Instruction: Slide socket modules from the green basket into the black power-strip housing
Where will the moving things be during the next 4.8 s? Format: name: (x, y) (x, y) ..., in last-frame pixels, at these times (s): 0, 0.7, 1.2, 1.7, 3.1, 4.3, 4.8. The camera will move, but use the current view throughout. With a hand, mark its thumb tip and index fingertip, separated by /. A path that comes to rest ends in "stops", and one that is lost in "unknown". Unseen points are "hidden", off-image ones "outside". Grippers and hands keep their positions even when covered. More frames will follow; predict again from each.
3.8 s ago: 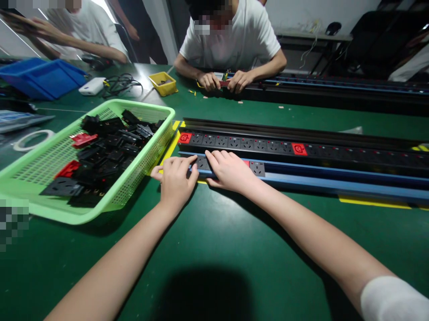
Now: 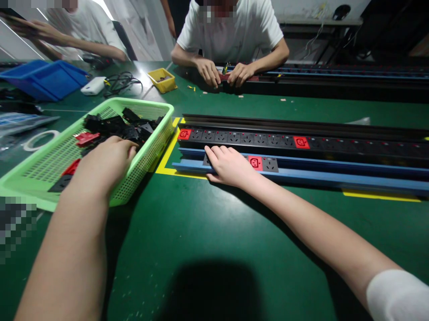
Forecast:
left hand: (138, 150)/(139, 150) (138, 156)/(121, 136) (141, 157)/(118, 149) (140, 150)/(120, 152) (182, 155)/(161, 137) (166, 154)/(161, 157) (166, 151)/(162, 146)

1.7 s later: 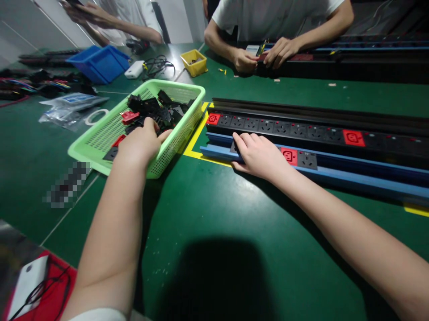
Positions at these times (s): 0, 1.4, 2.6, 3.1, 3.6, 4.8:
left hand: (172, 131)/(155, 132) (210, 140)/(193, 119) (195, 138)/(190, 140) (195, 134)/(192, 129) unknown

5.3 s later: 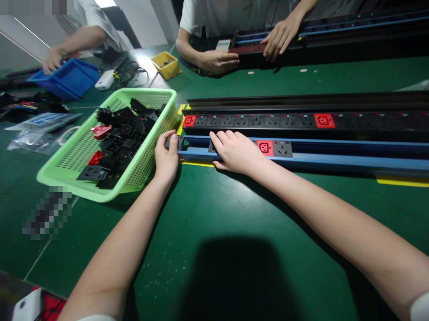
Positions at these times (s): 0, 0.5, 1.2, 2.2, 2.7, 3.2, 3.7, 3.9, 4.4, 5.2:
black socket module: (176, 142) (178, 142) (179, 142) (183, 144) (183, 144) (188, 143) (189, 143) (189, 143) (203, 145) (204, 145)
left hand: (174, 134)/(176, 132) (171, 136)/(177, 131) (173, 136)/(179, 136) (185, 139)/(183, 132) (185, 140)/(182, 132) (191, 142)/(188, 133) (192, 144)/(179, 146) (192, 143)/(180, 147) (197, 144)/(194, 145) (205, 156)/(199, 139)

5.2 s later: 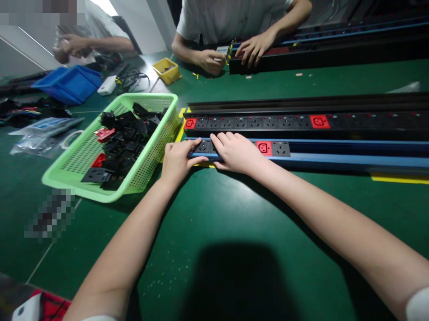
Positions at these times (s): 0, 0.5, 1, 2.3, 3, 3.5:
red socket module: (264, 148) (273, 149) (276, 148) (289, 148) stops
black socket module: (281, 149) (291, 149) (295, 149) (308, 149) stops
black socket module: hidden (259, 146) (261, 147) (271, 148) stops
left hand: (205, 157)/(200, 141) (207, 159)/(200, 137) (190, 148)/(189, 142) (152, 167)/(137, 165) (146, 137)/(139, 145) (151, 157)/(137, 155)
right hand: (215, 159)/(213, 136) (215, 160)/(211, 133) (216, 160)/(199, 138) (217, 162)/(216, 154) stops

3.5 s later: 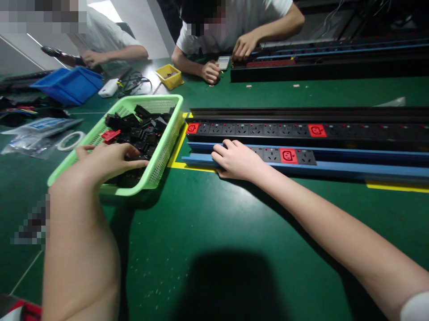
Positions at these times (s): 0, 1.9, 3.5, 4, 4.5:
left hand: (151, 162)/(137, 158) (178, 145)/(174, 143) unknown

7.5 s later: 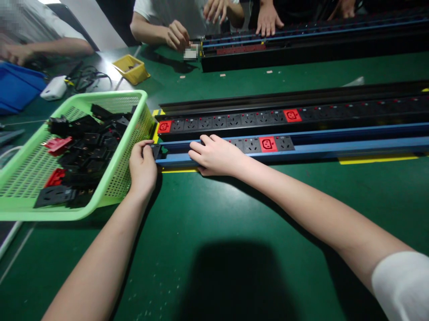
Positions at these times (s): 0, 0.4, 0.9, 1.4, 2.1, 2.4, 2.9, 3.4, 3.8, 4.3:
black socket module: (156, 152) (161, 152) (163, 151) (163, 151) (169, 151) (173, 152) (184, 151) (188, 150) stops
left hand: (147, 147)/(154, 142) (152, 148)/(158, 141) (156, 147)/(158, 141) (159, 147)/(160, 141) (167, 148)/(155, 157) (169, 148)/(157, 158) (175, 150)/(175, 150) (180, 154)/(181, 143) (182, 155)/(182, 145) (180, 155)/(183, 146)
right hand: (200, 163)/(196, 156) (199, 162)/(196, 157) (197, 161)/(187, 145) (195, 163)/(197, 143) stops

